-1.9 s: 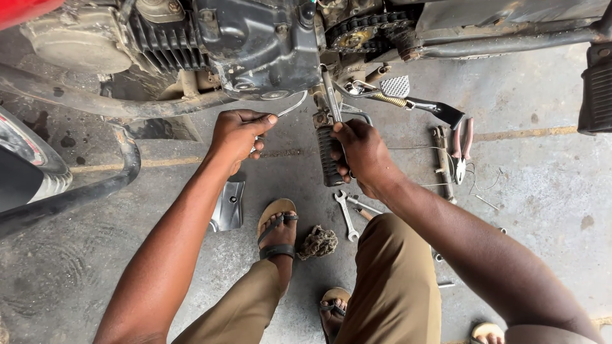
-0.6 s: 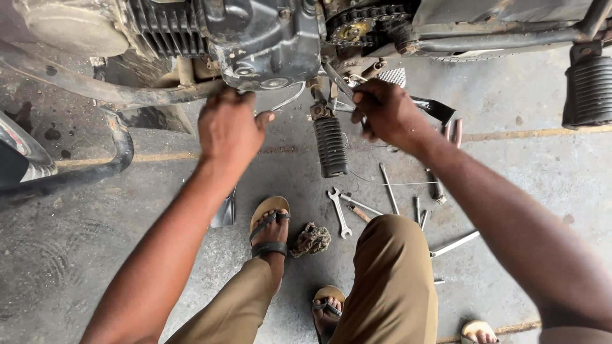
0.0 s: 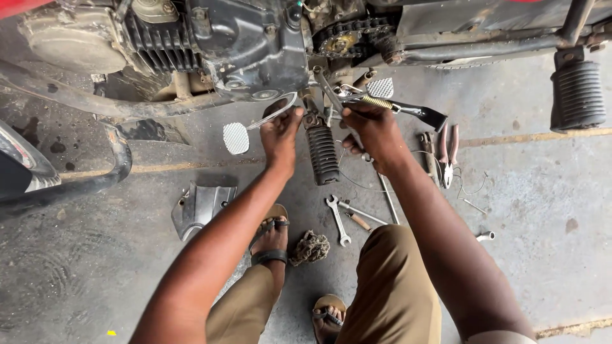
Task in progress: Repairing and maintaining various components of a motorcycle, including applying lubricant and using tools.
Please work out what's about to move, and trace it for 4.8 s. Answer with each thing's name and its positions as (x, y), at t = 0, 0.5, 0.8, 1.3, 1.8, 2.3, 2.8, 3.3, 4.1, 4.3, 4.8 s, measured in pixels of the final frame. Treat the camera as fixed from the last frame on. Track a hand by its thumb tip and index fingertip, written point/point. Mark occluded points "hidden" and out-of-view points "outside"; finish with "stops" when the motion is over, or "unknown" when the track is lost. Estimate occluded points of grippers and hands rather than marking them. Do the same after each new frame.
silver ring spanner: (340, 112) (339, 116) (335, 114) (342, 108) (350, 112) (321, 120) (321, 118) (345, 108) (320, 115) (352, 101) (321, 115)
left hand: (300, 111)/(295, 107) (309, 95)/(305, 93) (309, 94)/(309, 94) (309, 94)/(312, 95) (307, 97)/(310, 97) (307, 94)/(311, 102) (306, 96)/(309, 102) (305, 96)/(308, 96) (304, 96)/(309, 106) (304, 94)/(304, 96) (305, 93)/(310, 102)
right hand: (346, 110)/(342, 113) (341, 114)/(340, 116) (342, 142)/(333, 102) (360, 139)/(338, 105) (359, 138)/(350, 106) (320, 143)/(331, 111) (321, 144)/(325, 110) (370, 139)/(355, 117) (323, 152)/(324, 129) (377, 124)/(348, 103) (319, 148)/(321, 127)

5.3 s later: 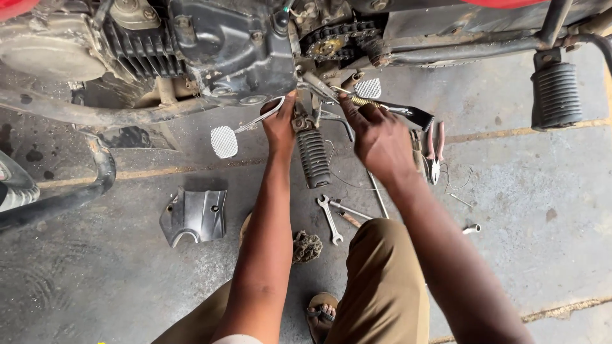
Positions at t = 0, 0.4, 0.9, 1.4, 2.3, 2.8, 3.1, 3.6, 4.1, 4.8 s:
silver ring spanner: (339, 99) (304, 115) (330, 111) (319, 116) (302, 119) (337, 112) (307, 118) (349, 105) (335, 120) (345, 111)
right hand: (370, 122)/(354, 104) (302, 151)/(310, 110) (351, 138)/(353, 140) (329, 150)/(325, 116) (312, 158)/(316, 154) (355, 146)/(346, 111) (306, 155)/(312, 131) (383, 125)/(366, 102) (341, 160)/(344, 127) (366, 136)/(361, 119)

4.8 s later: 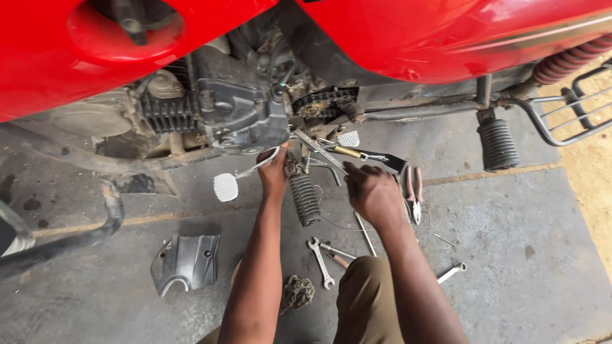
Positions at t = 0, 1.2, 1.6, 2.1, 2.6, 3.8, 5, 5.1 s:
silver ring spanner: (329, 159) (329, 152) (316, 158) (284, 166) (317, 164) (324, 171) (313, 167) (304, 171)
right hand: (347, 179)/(342, 165) (354, 173)/(330, 155) (323, 188)/(323, 160) (281, 203)/(282, 190) (328, 197)/(327, 171) (329, 197)/(332, 177) (318, 203)/(320, 175) (303, 207)/(308, 178)

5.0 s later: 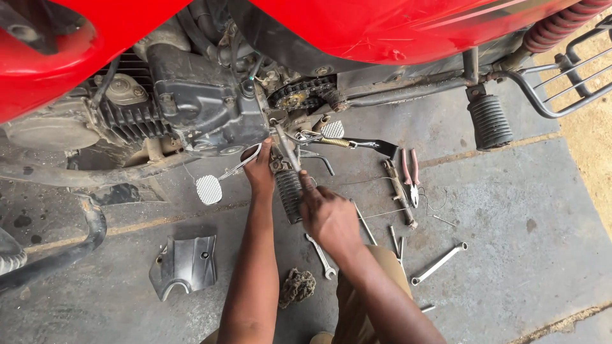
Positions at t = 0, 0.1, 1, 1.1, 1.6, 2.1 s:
silver ring spanner: (295, 161) (287, 166) (306, 152) (308, 151) (283, 162) (314, 141)
right hand: (303, 198)/(304, 169) (289, 204)/(291, 172) (318, 173)/(311, 151) (320, 173)/(315, 153) (285, 192)/(284, 169) (346, 167)/(327, 144)

